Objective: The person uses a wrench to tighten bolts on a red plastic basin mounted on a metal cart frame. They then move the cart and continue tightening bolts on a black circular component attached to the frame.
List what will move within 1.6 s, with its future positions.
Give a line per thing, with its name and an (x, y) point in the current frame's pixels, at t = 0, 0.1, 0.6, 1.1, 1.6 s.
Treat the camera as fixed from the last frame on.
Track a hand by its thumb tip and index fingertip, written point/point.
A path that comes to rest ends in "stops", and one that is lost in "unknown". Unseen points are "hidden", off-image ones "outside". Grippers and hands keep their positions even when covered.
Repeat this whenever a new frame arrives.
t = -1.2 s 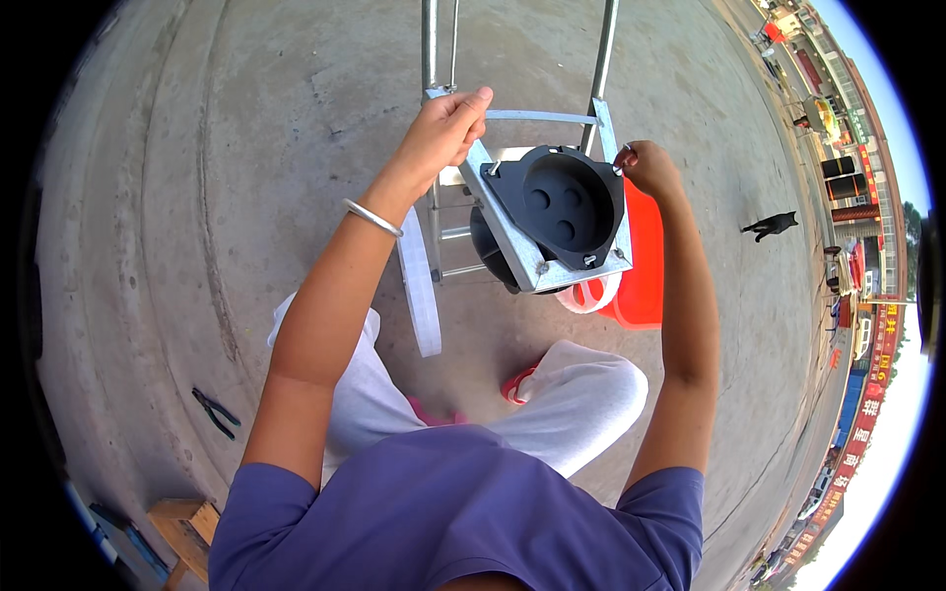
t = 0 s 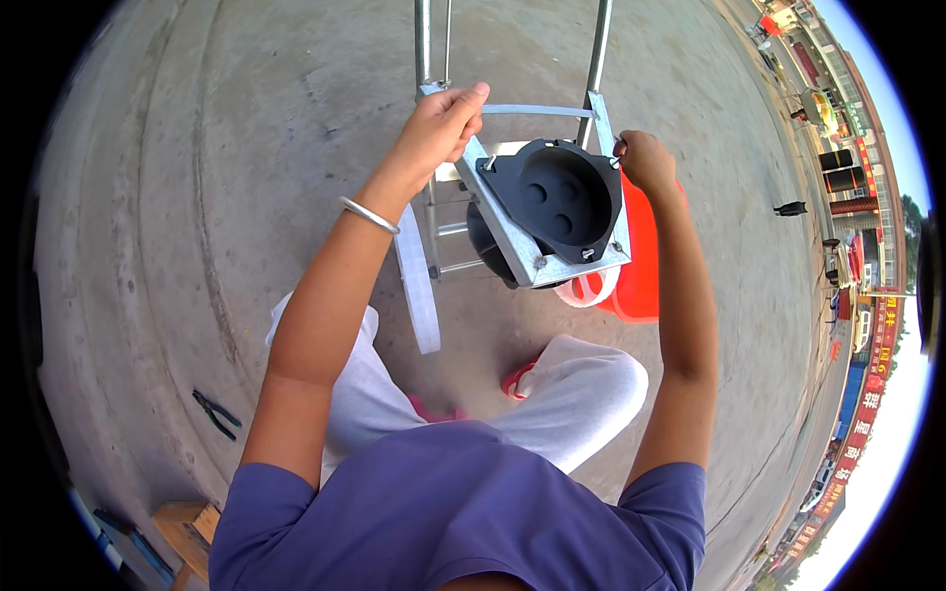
right hand: (625, 152)/(622, 153) (625, 153)/(623, 152) (613, 139)/(612, 136) (628, 160)/(634, 156) (617, 163)/(624, 161)

